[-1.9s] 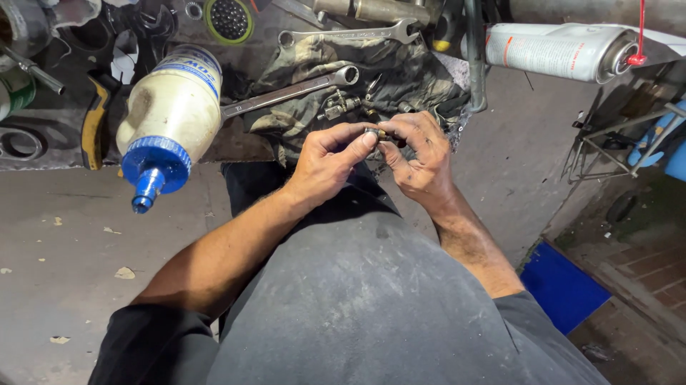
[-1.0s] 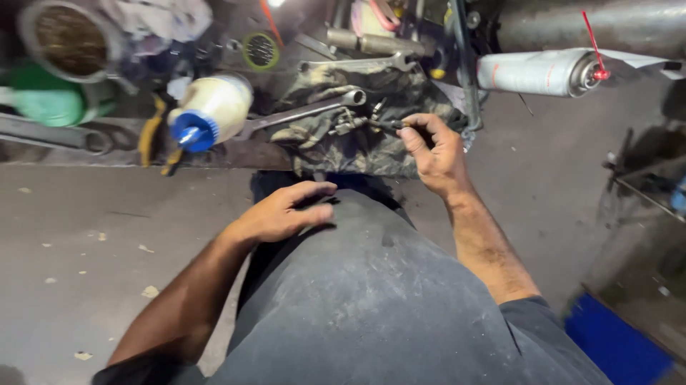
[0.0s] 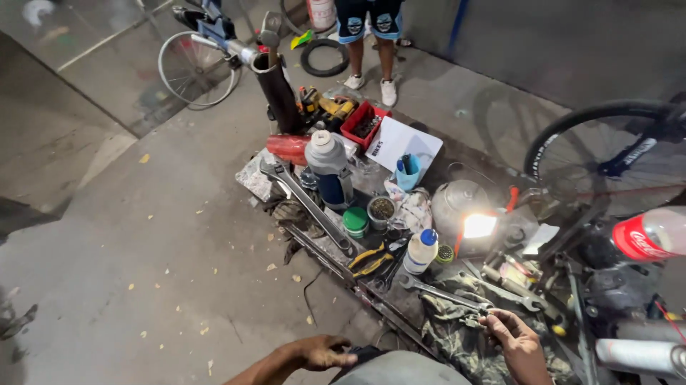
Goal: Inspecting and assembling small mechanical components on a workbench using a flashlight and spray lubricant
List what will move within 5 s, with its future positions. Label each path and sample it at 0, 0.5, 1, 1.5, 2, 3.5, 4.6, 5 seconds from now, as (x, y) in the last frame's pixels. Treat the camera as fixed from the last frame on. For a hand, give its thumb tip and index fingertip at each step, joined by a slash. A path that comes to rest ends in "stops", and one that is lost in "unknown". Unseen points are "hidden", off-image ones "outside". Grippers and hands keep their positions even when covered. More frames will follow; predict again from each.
small metal and brass fitting: (482, 317) (500, 334) (540, 378) outside outside (495, 356) outside outside
left hand: (354, 361)/(353, 348) (384, 339)/(373, 338) outside/(528, 384) outside outside (489, 346)/(494, 342) (499, 375)/(499, 379) (496, 373)/(496, 379)
right hand: (491, 319)/(487, 316) (505, 335)/(501, 329) outside/(548, 378) outside outside (497, 372)/(506, 368) outside outside

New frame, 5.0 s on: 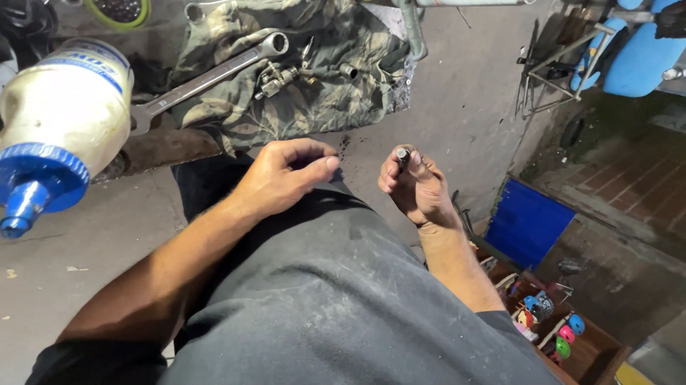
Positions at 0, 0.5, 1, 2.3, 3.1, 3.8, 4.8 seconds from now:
small metal and brass fitting: (403, 157) (359, 110) (327, 119) (400, 146) (458, 140) (441, 168) (418, 142)
white spray can with red straw: outside outside outside outside outside (407, 230) (419, 218)
left hand: (337, 163)/(337, 159) (286, 200)/(286, 191) (255, 242)/(250, 240) (402, 161)/(397, 152) (476, 23)/outside (420, 249)/(421, 186) (436, 226)/(450, 195)
right hand: (414, 153)/(394, 156) (366, 120)/(367, 110) (342, 118)/(337, 104) (398, 151)/(396, 132) (462, 145)/(462, 130) (429, 175)/(447, 159) (406, 148)/(421, 130)

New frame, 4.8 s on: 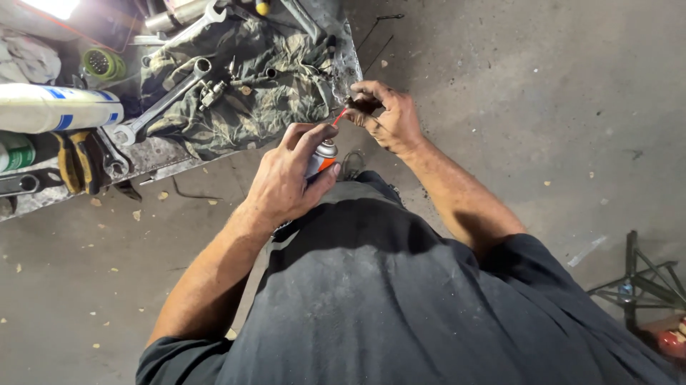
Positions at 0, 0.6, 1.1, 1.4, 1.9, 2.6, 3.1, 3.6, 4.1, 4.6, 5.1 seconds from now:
small metal and brass fitting: (355, 104) (362, 114) (359, 114) (361, 109) (371, 104) (317, 78) (279, 94) (250, 80) (245, 83) (278, 90) (273, 98)
white spray can with red straw: (317, 163) (321, 163) (317, 158) (280, 107) outside outside stops
left hand: (339, 170)/(336, 129) (339, 172)/(338, 129) (333, 171)/(333, 125) (295, 110)/(262, 52) outside (281, 29)/(232, 1) (274, 90)/(264, 84) (272, 77)/(253, 60) (226, 95)/(223, 76) (278, 96)/(263, 90) (278, 101)/(265, 96)
right hand: (342, 113)/(352, 90) (359, 121)/(362, 94) (358, 121)/(358, 96) (363, 114)/(363, 98) (365, 114)/(372, 103) (318, 84)/(315, 71) (283, 99)/(265, 91) (244, 82)/(240, 77) (252, 62)/(254, 68) (278, 67)/(283, 78) (272, 78)/(277, 83)

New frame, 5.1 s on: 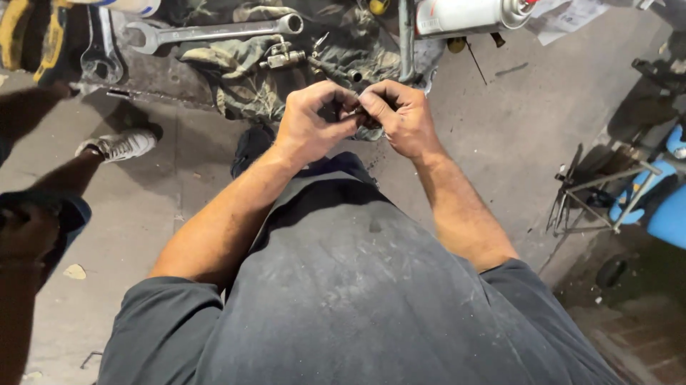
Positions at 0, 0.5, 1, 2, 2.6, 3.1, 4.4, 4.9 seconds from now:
small metal and brass fitting: (357, 110) (365, 116) (368, 104) (368, 97) (362, 95) (366, 102) (365, 100) (363, 87)
left hand: (361, 117)/(356, 108) (363, 127)/(358, 113) (365, 113)/(367, 100) (363, 113)/(366, 98) (359, 114)/(362, 97) (361, 110)/(364, 97) (360, 99)/(359, 89) (362, 95)/(355, 90)
right hand: (365, 91)/(364, 96) (380, 108)/(392, 100) (372, 102)/(372, 101) (373, 85)/(375, 94) (367, 90)/(375, 88) (369, 100)/(376, 96) (367, 98)/(367, 97) (369, 85)/(368, 90)

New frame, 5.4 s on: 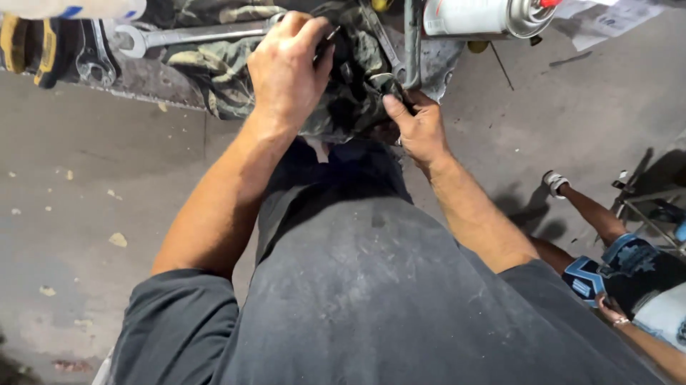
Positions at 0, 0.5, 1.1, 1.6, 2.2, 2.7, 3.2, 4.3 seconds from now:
camouflage rag: (300, 70) (281, 68) (289, 74) stops
hollow metal sleeve: (344, 78) (336, 74) (334, 116) (387, 126) (416, 104) (448, 121) (433, 137) (339, 67)
left hand: (331, 45)/(329, 26) (351, 75)/(336, 72) (327, 112)/(344, 108) (386, 113)/(403, 122) (356, 98)/(363, 108) (357, 93)/(363, 103) (355, 93)/(361, 102) (296, 111)/(300, 102)
right hand: (387, 97)/(387, 91) (383, 104)/(382, 99) (384, 103)/(387, 103) (371, 131)/(386, 98) (406, 107)/(424, 98) (434, 135)/(441, 127) (423, 155)/(433, 145) (335, 73)/(344, 57)

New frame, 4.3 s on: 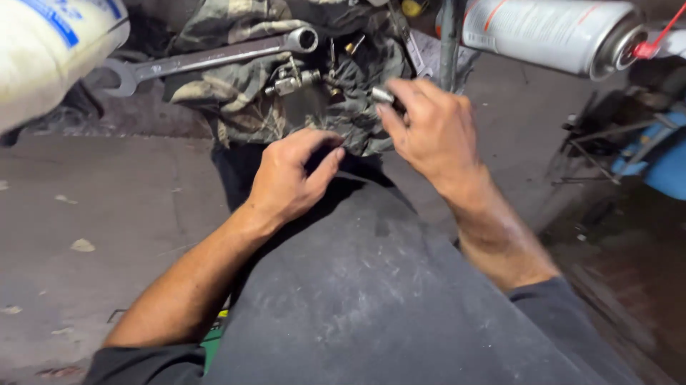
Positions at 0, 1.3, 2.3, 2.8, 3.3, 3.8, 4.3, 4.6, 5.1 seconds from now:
small metal and brass fitting: hidden (426, 144) (433, 146) (426, 132) (415, 93) (401, 51) (388, 39) (385, 26) outside
camouflage rag: (295, 80) (295, 80) (297, 84) (291, 86) (300, 89) (315, 70) stops
right hand: (380, 105)/(388, 85) (416, 158)/(422, 138) (418, 148)/(429, 135) (414, 132)/(422, 118) (402, 102)/(419, 68) (386, 56)/(407, 41) (371, 48)/(387, 26) (368, 38)/(387, 14) outside

